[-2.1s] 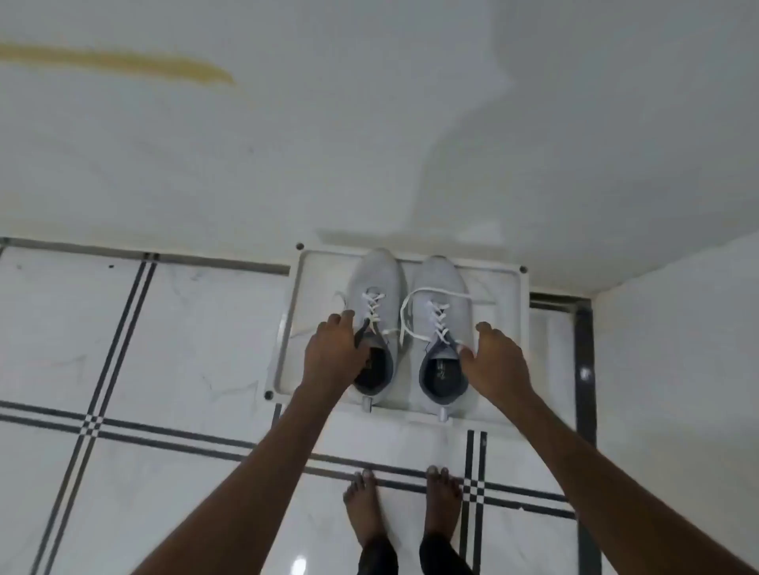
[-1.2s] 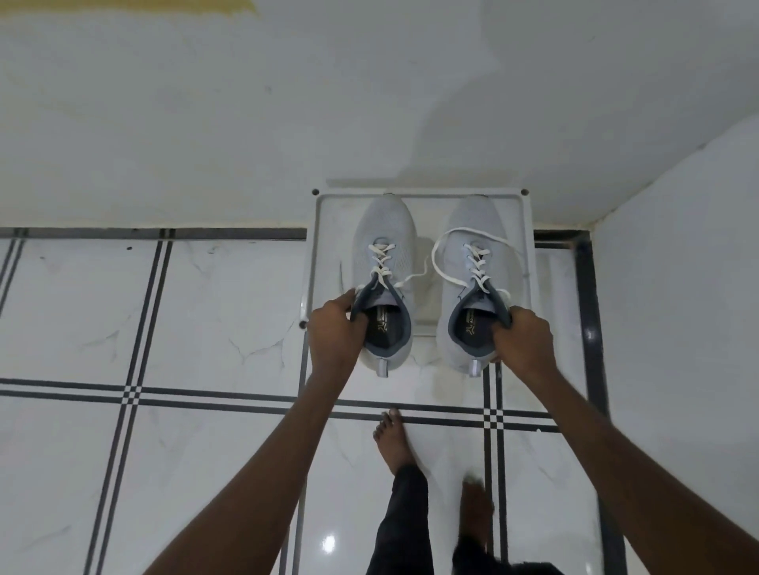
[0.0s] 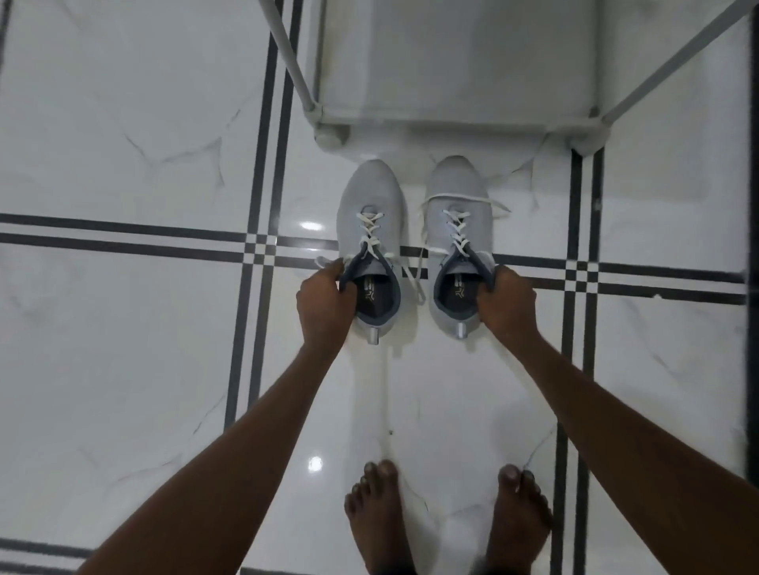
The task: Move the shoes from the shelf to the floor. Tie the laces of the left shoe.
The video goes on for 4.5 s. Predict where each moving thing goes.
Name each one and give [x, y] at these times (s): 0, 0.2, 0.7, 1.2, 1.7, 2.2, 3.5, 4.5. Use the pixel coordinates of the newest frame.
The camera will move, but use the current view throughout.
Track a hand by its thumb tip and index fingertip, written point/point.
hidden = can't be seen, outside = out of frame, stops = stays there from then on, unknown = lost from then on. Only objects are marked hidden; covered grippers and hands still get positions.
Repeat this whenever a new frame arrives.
grey sneaker with white laces: [372, 247] [372, 245] [371, 247] [313, 248] [304, 254] [304, 254] [280, 273] [282, 265]
left hand: [344, 289]/[347, 262] [351, 281]/[347, 261] [355, 265]/[338, 275] [287, 261]/[283, 271] [239, 263]/[253, 273] [269, 251]/[284, 281] [271, 228]/[283, 229] [262, 231]/[268, 223]
right hand: [488, 289]/[488, 289] [474, 279]/[487, 279] [391, 270]/[390, 255] [330, 254]/[334, 251] [356, 244]/[352, 254] [340, 240]/[336, 257] [305, 208]/[297, 213] [293, 238]/[293, 238]

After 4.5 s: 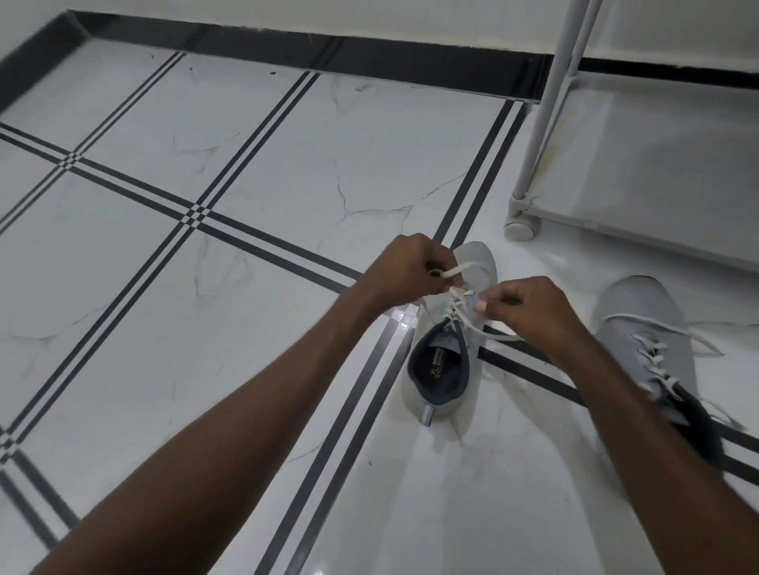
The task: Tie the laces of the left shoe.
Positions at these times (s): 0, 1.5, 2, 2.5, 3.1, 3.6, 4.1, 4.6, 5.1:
left hand: [447, 286]/[456, 281] [392, 341]/[404, 339] [382, 341]/[389, 343] [430, 290]/[436, 296] [435, 308]/[446, 295] [447, 305]/[454, 312] [442, 316]/[440, 313] [417, 313]/[416, 314] [392, 324]/[385, 330]
right hand: [478, 304]/[476, 304] [500, 347]/[495, 350] [497, 345]/[498, 344] [465, 312]/[458, 315] [463, 315]/[446, 291] [453, 315]/[449, 296] [463, 317]/[459, 313] [479, 332]/[482, 325] [499, 341]/[495, 344]

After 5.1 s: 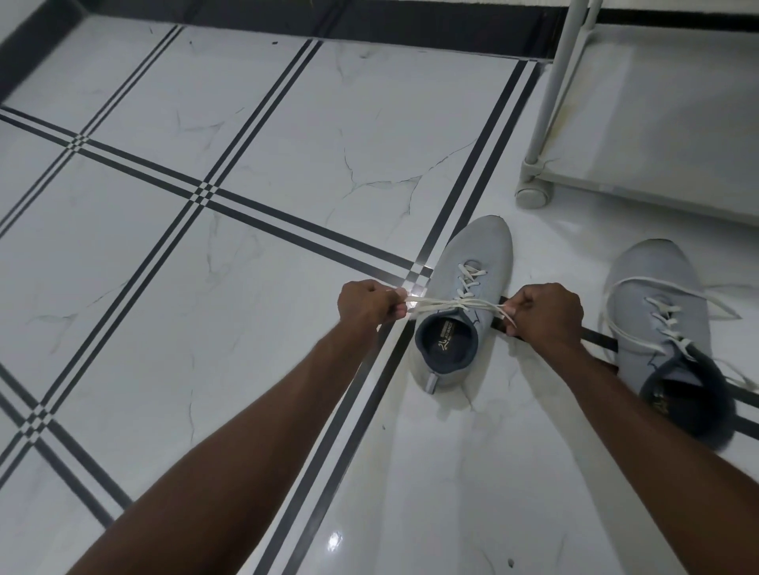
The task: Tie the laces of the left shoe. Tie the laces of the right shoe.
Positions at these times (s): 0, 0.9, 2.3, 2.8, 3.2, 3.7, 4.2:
grey sneaker with white laces: [665, 338] [665, 338] [665, 338] [665, 338] [665, 338] [676, 352] [677, 357]
left hand: [402, 294]/[395, 300] [402, 295]/[401, 311] [433, 307]/[419, 316] [448, 289]/[428, 292] [619, 305]/[623, 296] [623, 334]/[625, 342] [620, 293]/[583, 294]
right hand: [510, 308]/[505, 312] [507, 310]/[514, 322] [508, 314]/[495, 316] [533, 307]/[534, 291] [720, 346]/[708, 337] [747, 372]/[758, 386] outside

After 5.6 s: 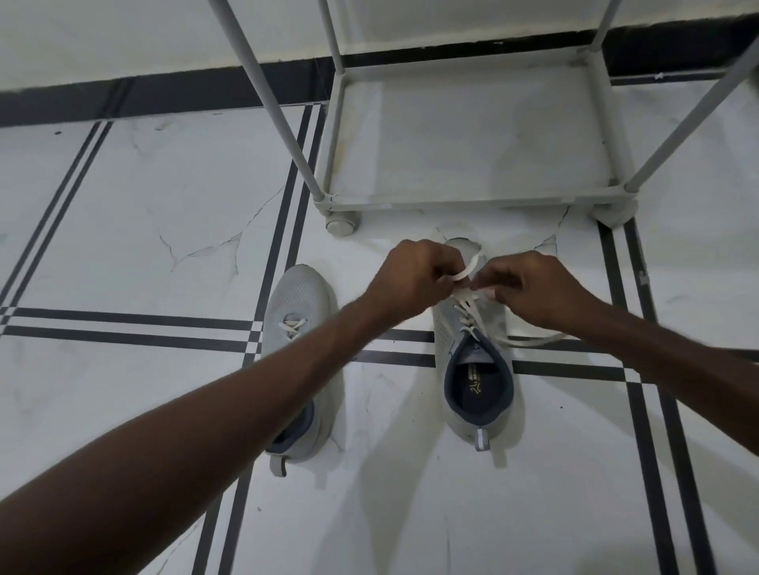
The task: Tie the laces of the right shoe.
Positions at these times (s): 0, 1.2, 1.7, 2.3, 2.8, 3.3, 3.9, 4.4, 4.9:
left hand: [454, 282]/[458, 278] [451, 324]/[442, 325] [442, 324]/[440, 319] [401, 344]/[405, 346] [419, 298]/[422, 303] [438, 292]/[450, 290] [452, 308]/[460, 314] [462, 309]/[458, 312] [458, 310]/[450, 315]
right hand: [487, 291]/[473, 288] [521, 286]/[528, 292] [484, 321]/[482, 322] [521, 340]/[510, 342] [497, 323]/[489, 325] [471, 310]/[462, 303] [467, 310]/[455, 293] [465, 314]/[469, 307] [474, 313]/[472, 314]

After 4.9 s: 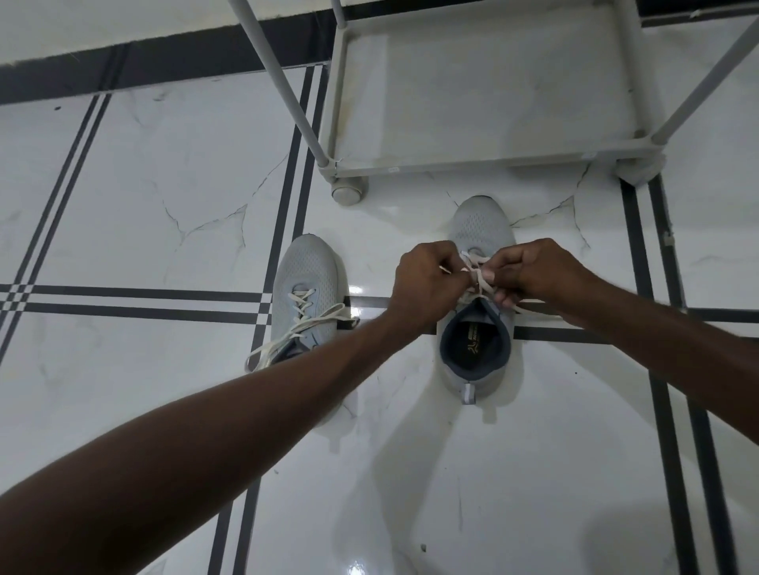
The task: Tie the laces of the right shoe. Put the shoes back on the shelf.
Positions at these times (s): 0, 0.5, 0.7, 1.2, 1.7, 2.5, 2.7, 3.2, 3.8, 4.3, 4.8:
grey sneaker with white laces: [478, 294] [469, 288] [468, 288] [471, 292] [471, 294] [465, 294] [464, 306] [459, 306] [417, 304] [385, 307] hidden
left hand: [467, 275]/[459, 280] [410, 288]/[404, 287] [423, 297]/[422, 292] [404, 296]/[409, 306] [398, 310]/[402, 317] [428, 296]/[424, 295] [425, 310]/[424, 311] [382, 305]/[363, 271] [312, 382]/[294, 363] [301, 388]/[296, 372] unknown
right hand: [483, 278]/[481, 279] [517, 280]/[517, 289] [504, 283]/[515, 288] [520, 284]/[533, 297] [518, 293]/[523, 302] [515, 308]/[500, 306] [517, 315]/[507, 318] [490, 305]/[499, 282] [439, 351]/[444, 324] [417, 347]/[415, 326] unknown

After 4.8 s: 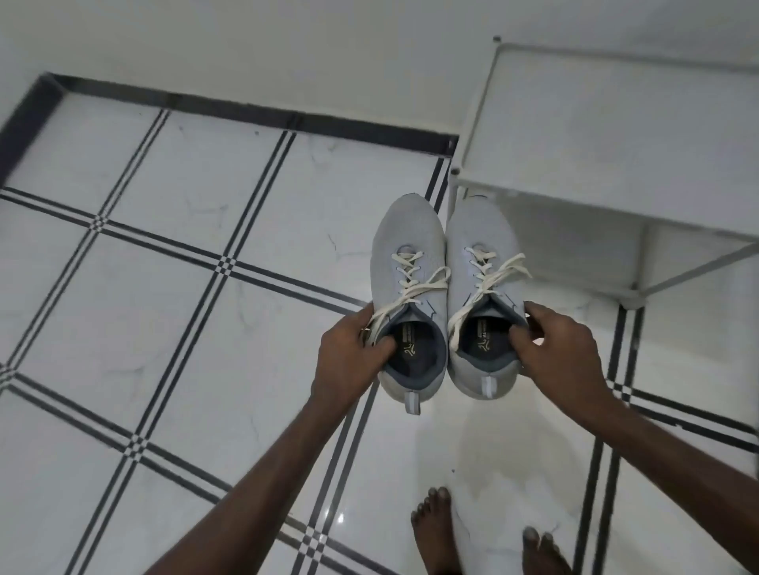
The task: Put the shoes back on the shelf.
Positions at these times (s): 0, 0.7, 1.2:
grey sneaker with white laces: [409, 296] outside [632, 40]
grey sneaker with white laces: [484, 296] outside [705, 67]
left hand: [386, 345]/[392, 334] outside [583, 78]/[582, 89]
right hand: [518, 327]/[520, 333] outside [739, 102]/[736, 112]

